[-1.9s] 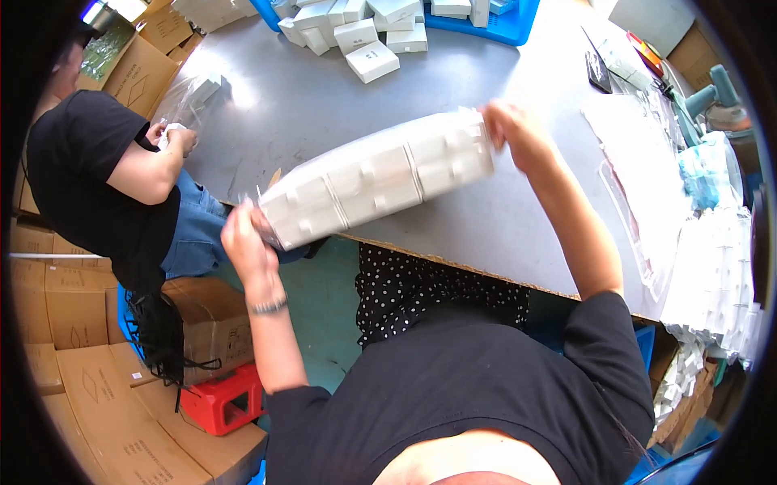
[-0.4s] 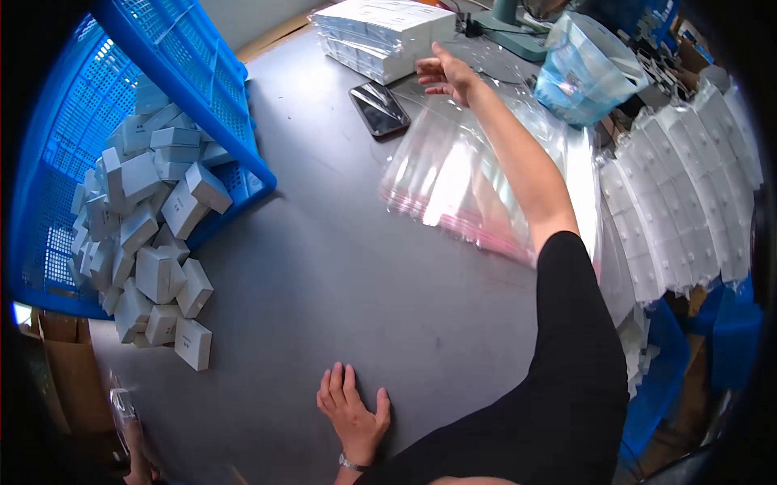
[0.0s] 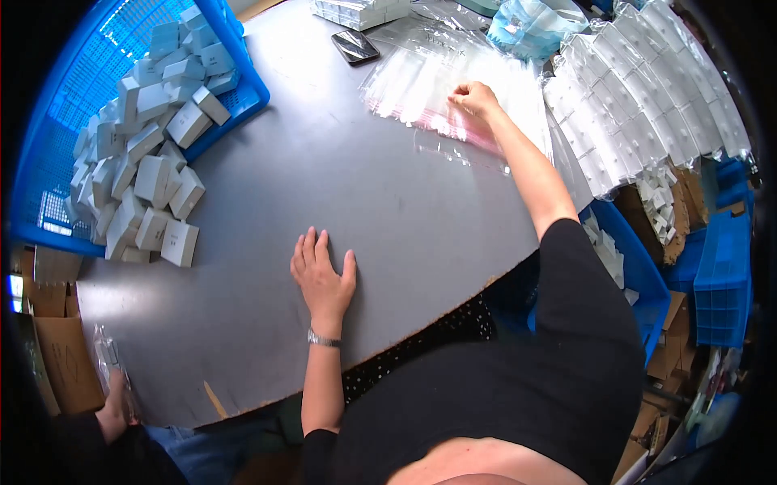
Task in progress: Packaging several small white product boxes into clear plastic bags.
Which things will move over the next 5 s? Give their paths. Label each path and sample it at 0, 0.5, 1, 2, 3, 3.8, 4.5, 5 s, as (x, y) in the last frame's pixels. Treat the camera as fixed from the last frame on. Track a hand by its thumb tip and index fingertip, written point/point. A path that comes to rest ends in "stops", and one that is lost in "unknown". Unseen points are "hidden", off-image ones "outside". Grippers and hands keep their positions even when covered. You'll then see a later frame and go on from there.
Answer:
clear plastic bag: (455, 109) (446, 115) (267, 294) (253, 340) (253, 340) (253, 340) (253, 334) (244, 336)
small white box: hidden hidden (170, 267) (171, 290) (268, 314) (285, 304) (333, 251) (333, 251)
small white box: hidden hidden (170, 226) (173, 200) (282, 270) (289, 260) (328, 210) (326, 204)
left hand: (343, 258)/(319, 237) (339, 265)/(325, 251) (265, 332)/(247, 320) (218, 281)/(180, 285) (290, 306)/(288, 287) (303, 297)/(286, 273) (309, 346)/(290, 344) (241, 324)/(240, 328)
right hand: (439, 98)/(445, 96) (446, 73)/(445, 72) (312, 309)/(293, 296) (181, 216)/(176, 188) (306, 285)/(289, 242) (324, 212)/(309, 211) (343, 263)/(323, 231) (350, 342)/(329, 336)

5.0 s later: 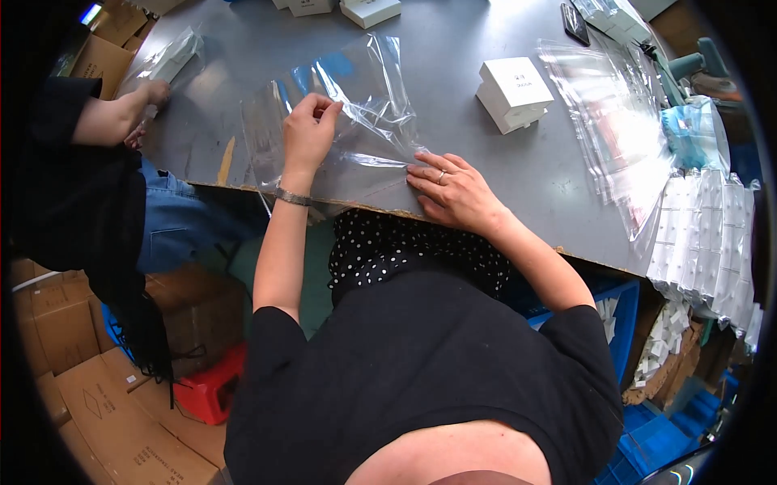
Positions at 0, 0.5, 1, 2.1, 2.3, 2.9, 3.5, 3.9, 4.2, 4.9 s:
clear plastic bag: (330, 121) (359, 125) (373, 124) (332, 118) (328, 121) (309, 119) (289, 111) (278, 116) (293, 125) (300, 137)
small white box: (510, 109) (510, 109) (509, 108) (354, 85) (347, 99) (331, 71) (303, 65) (292, 73) (323, 82) (305, 77)
small white box: (516, 82) (516, 82) (519, 87) (361, 62) (352, 78) (333, 52) (302, 48) (292, 57) (320, 61) (303, 58)
left hand: (341, 107)/(334, 112) (349, 175)/(365, 163) (308, 176)/(332, 136) (322, 219)/(329, 172) (311, 218)/(315, 169) (296, 201)/(293, 157) (300, 203)/(312, 156) (285, 209)/(291, 158) (283, 218)/(289, 163) (293, 231)/(288, 182)
right hand: (424, 200)/(411, 180) (384, 141)/(393, 107) (503, 113)/(528, 76) (364, 103)/(366, 57) (366, 111)/(361, 63) (328, 92)/(335, 52) (295, 86)/(304, 47) (304, 93)/(296, 54) (328, 103)/(334, 75) (329, 130)/(310, 104)

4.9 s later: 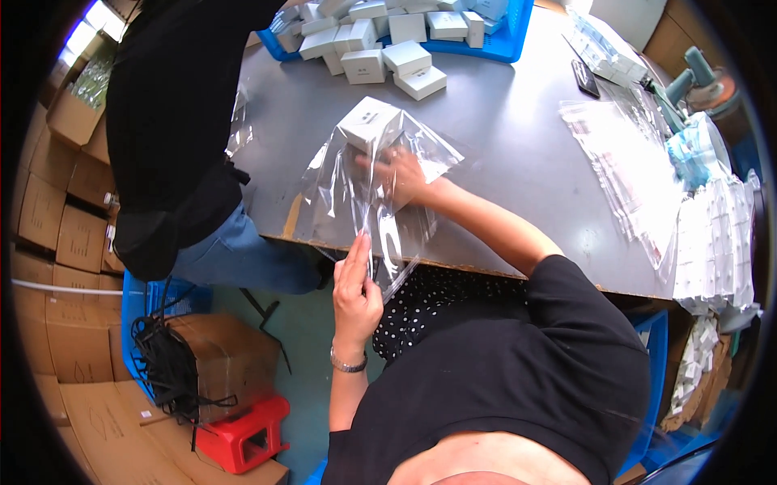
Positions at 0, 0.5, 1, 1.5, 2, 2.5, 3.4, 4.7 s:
small white box: (371, 138) (390, 144) stops
small white box: hidden (418, 68) (538, 114) (552, 132) (543, 183) (548, 188) (515, 224) (397, 235)
small white box: hidden hidden (364, 95) (541, 195) (530, 208) (531, 209) (489, 243) (396, 264)
left hand: (366, 281)/(367, 233) (348, 161)/(321, 128) (388, 102)/(369, 67) (511, 220)/(533, 170) (507, 221)/(495, 145) (527, 239)/(503, 174) (394, 262)/(383, 224) (365, 227)/(361, 222)
right hand: (390, 190)/(373, 164) (395, 77)/(403, 53) (535, 160)/(538, 124) (545, 146)/(548, 113) (536, 220)/(534, 178) (547, 230)/(554, 182) (520, 265)/(511, 209) (419, 273)/(403, 212)

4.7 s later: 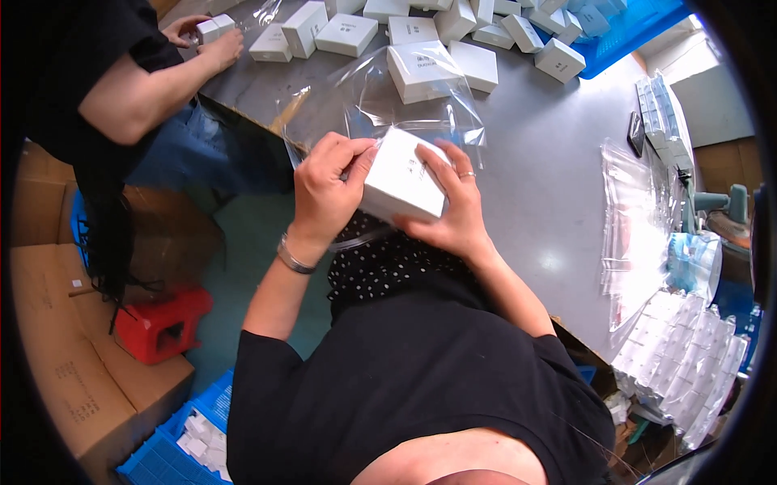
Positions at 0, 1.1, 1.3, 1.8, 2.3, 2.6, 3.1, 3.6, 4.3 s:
clear plastic bag: (382, 127) (401, 131) (400, 126) (420, 133) (420, 133) (420, 133) (420, 133) (420, 133) hidden
small white box: (407, 173) (382, 69) stops
small white box: (388, 204) (377, 97) (393, 95) stops
small white box: (476, 65) (476, 65) (476, 65) (499, 91) (542, 141) (563, 173) (605, 215) (537, 250) (567, 258)
small white box: (347, 34) (347, 34) (347, 34) (347, 35) (372, 31) (431, 96) (499, 164) (470, 224) (518, 250)
left hand: (370, 150)/(369, 143) (351, 211)/(353, 197) (322, 196)/(308, 174) (347, 49)/(329, 22) (319, 39)/(366, 19) (413, 137)/(412, 60) (455, 129)/(503, 157) (490, 167)/(512, 210) (527, 202)/(539, 239)
right hand: (404, 223)/(417, 153) (379, 141)/(386, 116) (432, 239)/(411, 225) (500, 109)/(509, 82) (527, 161)/(543, 122) (546, 186)/(562, 161) (571, 243)/(606, 207) (519, 290)/(514, 267) (522, 281)/(551, 248)

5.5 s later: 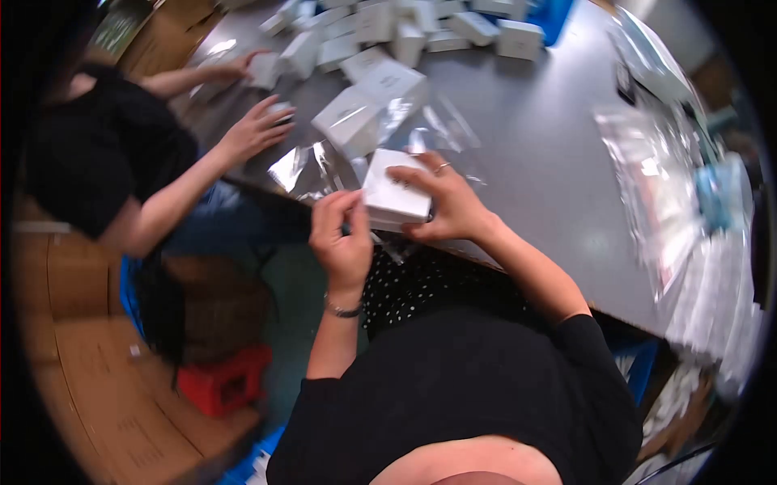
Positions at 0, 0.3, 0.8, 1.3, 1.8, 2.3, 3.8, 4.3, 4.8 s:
clear plastic bag: (376, 145) (368, 169) (382, 165) (385, 168) (380, 180) (380, 180) (376, 170) (373, 163) (370, 160)
small white box: (398, 183) (337, 207) (332, 179) (293, 161) stops
small white box: (392, 215) (345, 236) (331, 205) (311, 184) stops
small white box: (520, 40) (520, 40) (520, 40) (520, 40) (520, 40) (521, 89) (441, 218) (408, 121) (407, 107)
small white box: hidden hidden hidden hidden hidden (436, 15) (409, 230) (401, 141) (401, 133)
left hand: (362, 201)/(358, 195) (341, 252)/(313, 236) (347, 256)/(342, 256) (353, 257)/(350, 259) (322, 263)/(315, 261) (459, 57)/(449, 24) (387, 195)/(382, 173) (379, 178)/(380, 167) (388, 187)/(389, 177)
right hand: (403, 230)/(383, 178) (370, 235)/(333, 193) (347, 215)/(339, 162) (375, 220)/(370, 183) (428, 253)/(401, 240) (520, 77)/(527, 64) (455, 256)/(436, 210) (408, 163)/(411, 115) (418, 169)/(419, 152)

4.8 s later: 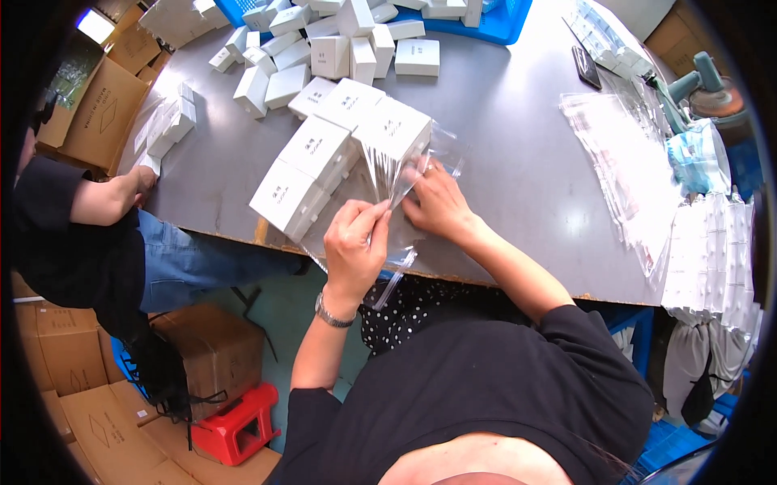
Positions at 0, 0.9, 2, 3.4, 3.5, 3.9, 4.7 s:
clear plastic bag: (358, 188) (364, 195) (364, 195) (367, 209) (365, 210) (361, 200) (362, 187)
small white box: (391, 158) (407, 170) stops
small white box: (416, 57) (530, 187) (492, 251) (502, 214) (505, 205) (372, 199) (348, 193)
small white box: (329, 56) (377, 66) (467, 265) (473, 237) (488, 234) (374, 228) (369, 215)
left hand: (386, 218)/(386, 208) (350, 89)/(350, 68) (451, 256)/(455, 226) (455, 256)/(454, 241) (423, 271)/(415, 249) (361, 245)/(357, 239) (321, 168)/(291, 142)
right hand: (410, 193)/(410, 176) (523, 206)/(526, 180) (505, 296)/(496, 237) (504, 260)/(502, 218) (508, 249)/(505, 211) (383, 241)/(367, 202) (393, 85)/(387, 54)

